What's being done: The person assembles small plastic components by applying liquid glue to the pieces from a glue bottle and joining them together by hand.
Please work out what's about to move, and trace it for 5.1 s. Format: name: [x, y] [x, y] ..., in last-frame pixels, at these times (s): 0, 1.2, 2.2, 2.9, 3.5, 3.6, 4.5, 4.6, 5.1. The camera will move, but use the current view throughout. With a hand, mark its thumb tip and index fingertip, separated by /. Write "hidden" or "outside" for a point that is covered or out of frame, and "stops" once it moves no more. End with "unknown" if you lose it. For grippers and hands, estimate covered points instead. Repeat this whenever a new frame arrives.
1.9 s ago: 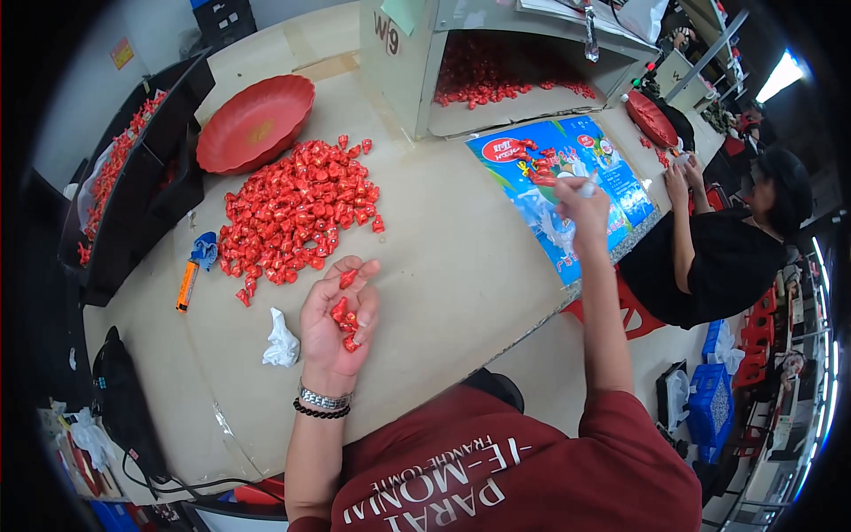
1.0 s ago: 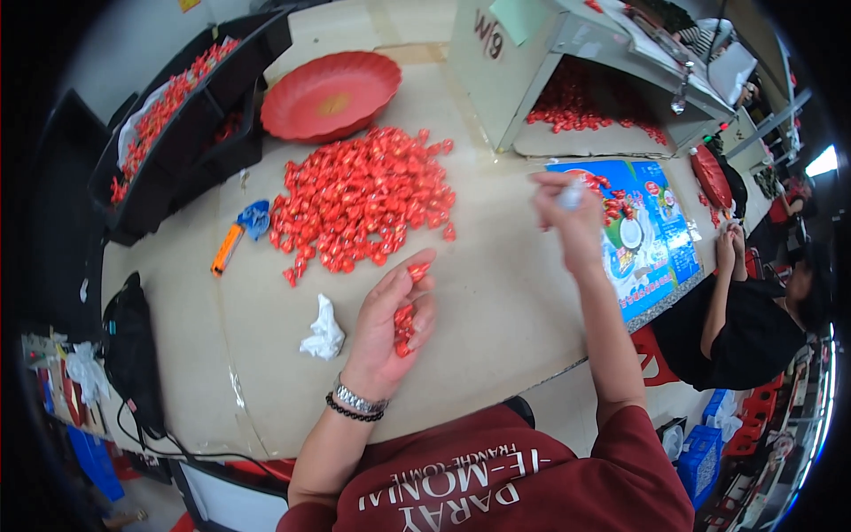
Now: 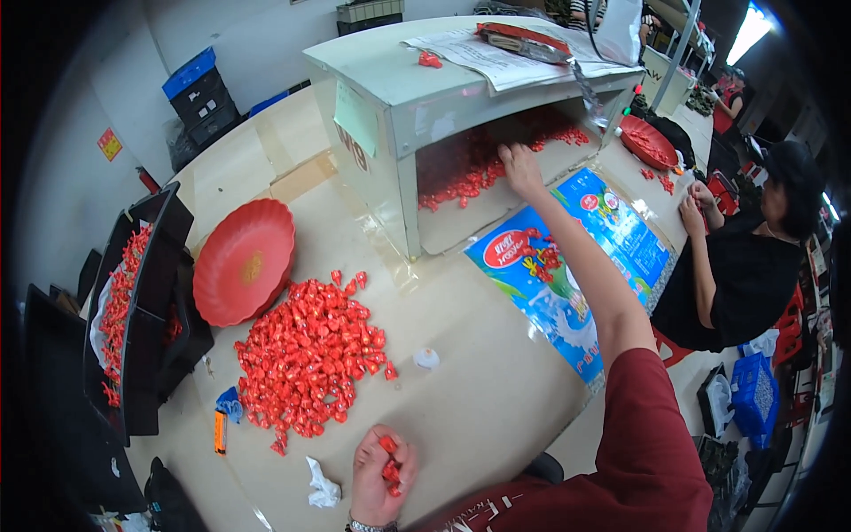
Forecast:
white glue bottle: [425, 358] [425, 358] [425, 358] [425, 358] [425, 358] [425, 358] [425, 358] [425, 358] [437, 332]
handful of red plastic pieces: [391, 476] hidden hidden [399, 474] [357, 490] [352, 494] [374, 469] stops
red plastic cone piece: [387, 443] hidden hidden [403, 432] [339, 447] [333, 452] [357, 423] [360, 422] [364, 424]
batch of red plastic caps: hidden hidden hidden [469, 231] [455, 396] [447, 423] [386, 448] stops
left hand: [371, 441]/[395, 443] [399, 449]/[416, 449] [391, 445]/[411, 446] [396, 432]/[411, 435] [317, 445]/[349, 448] [309, 450]/[342, 452] [345, 427]/[361, 420] stops
right hand: [502, 150]/[503, 146] [458, 126]/[464, 110] [450, 125]/[457, 112] [476, 223]/[475, 217] [470, 357]/[466, 352] [463, 381]/[459, 375] [455, 389]/[431, 388] [463, 385]/[441, 392] [437, 354]/[426, 320]

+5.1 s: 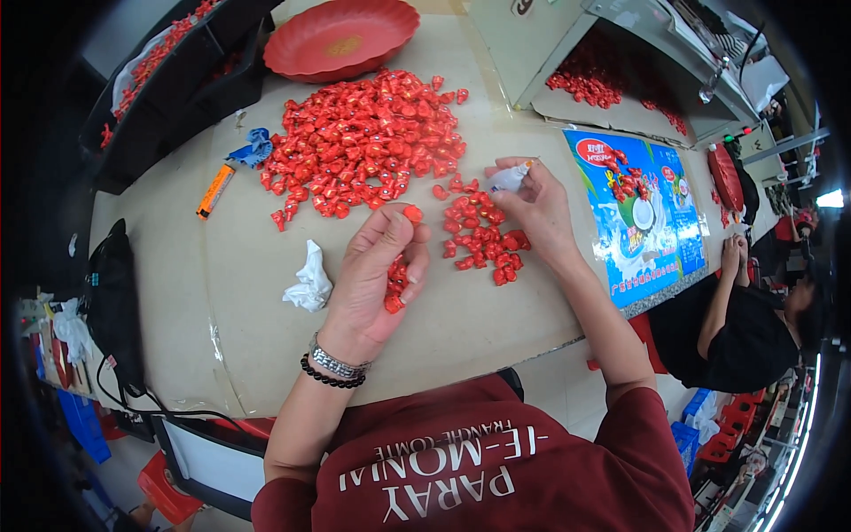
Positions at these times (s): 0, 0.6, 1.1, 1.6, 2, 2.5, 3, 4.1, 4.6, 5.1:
white glue bottle: [509, 177] [467, 176] [495, 200] [466, 235] [461, 242] [459, 240] [462, 237] [467, 237] [465, 238] [540, 163]
handful of red plastic pieces: [395, 283] [375, 290] [369, 293] [376, 296] [377, 299] [378, 299] [376, 298] [376, 301] [374, 302] [369, 295]
red plastic cone piece: [412, 214] [389, 223] [389, 235] [395, 242] [396, 245] [396, 245] [395, 242] [393, 242] [390, 241] [379, 235]
left hand: [393, 214]/[414, 215] [374, 228]/[390, 223] [363, 232]/[384, 232] [371, 237]/[391, 237] [374, 239]/[394, 240] [375, 239]/[396, 240] [375, 239]/[397, 235] [376, 244]/[389, 231] [374, 242]/[383, 226] [357, 236]/[380, 229]
right hand: [501, 196]/[505, 160] [460, 189]/[469, 156] [506, 195]/[505, 178] [468, 245]/[481, 225] [455, 258]/[473, 238] [453, 253]/[467, 235] [456, 251]/[472, 233] [464, 250]/[482, 232] [461, 252]/[481, 236] [522, 172]/[537, 134]

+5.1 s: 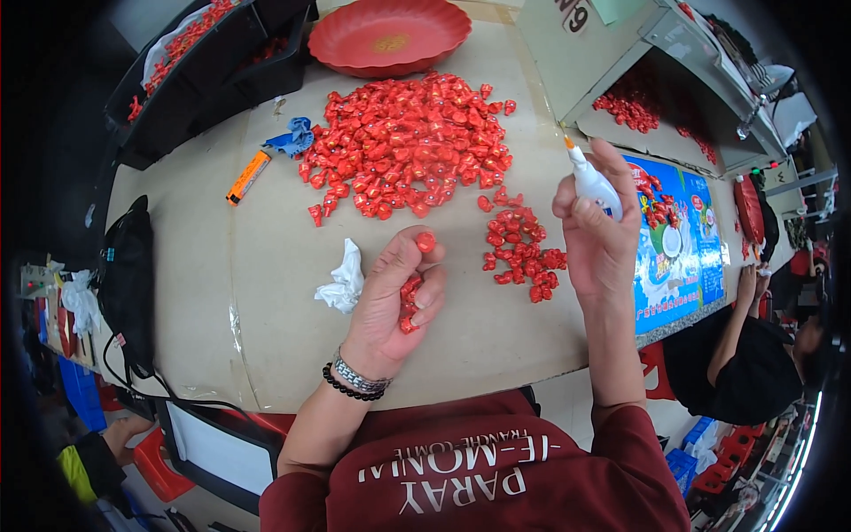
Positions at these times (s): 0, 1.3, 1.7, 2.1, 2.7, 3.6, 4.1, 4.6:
white glue bottle: [594, 188] [522, 212] [508, 230] [511, 231] [503, 256] [503, 263] [504, 259] [512, 245]
handful of red plastic pieces: [410, 302] [414, 306] [415, 307] [415, 310] [423, 312] [424, 318] stops
red plastic cone piece: [425, 241] [418, 251] [420, 249] [419, 247] [425, 252] [430, 255] [433, 257] [443, 256]
red plastic cap piece: hidden [455, 227] [444, 240] [446, 239] [441, 250] [445, 263] [449, 258] [453, 254]
left hand: [403, 240]/[427, 235] [400, 239]/[432, 242] [403, 237]/[431, 247] [413, 240]/[434, 238] [432, 252]/[438, 242] unknown
right hand: [580, 196]/[594, 158] [468, 233]/[477, 214] [457, 250]/[460, 220] [461, 250]/[462, 225] [456, 261]/[463, 235] [450, 281]/[466, 255] [450, 278]/[465, 250] [462, 261]/[462, 241]

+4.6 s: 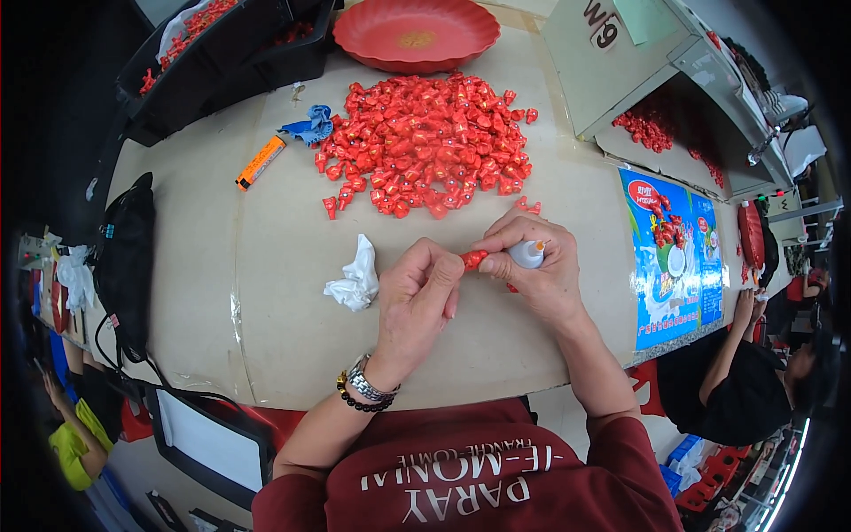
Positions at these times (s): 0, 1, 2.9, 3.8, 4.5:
white glue bottle: [528, 253] [514, 253] [557, 241] [527, 269] [532, 266]
handful of red plastic pieces: [435, 325] [436, 327] [422, 310] stops
red plastic cone piece: [468, 261] [496, 261] [636, 215] stops
red plastic cap piece: [479, 259] [512, 258] [643, 215] stops
left hand: [452, 253]/[455, 275] [444, 257]/[445, 265] [430, 239]/[449, 240] [436, 246]/[457, 255] [432, 246]/[451, 251]
right hand: [477, 266]/[477, 245] [476, 256]/[479, 248] [556, 246]/[569, 225] [516, 282]/[532, 267] [523, 280]/[539, 265]

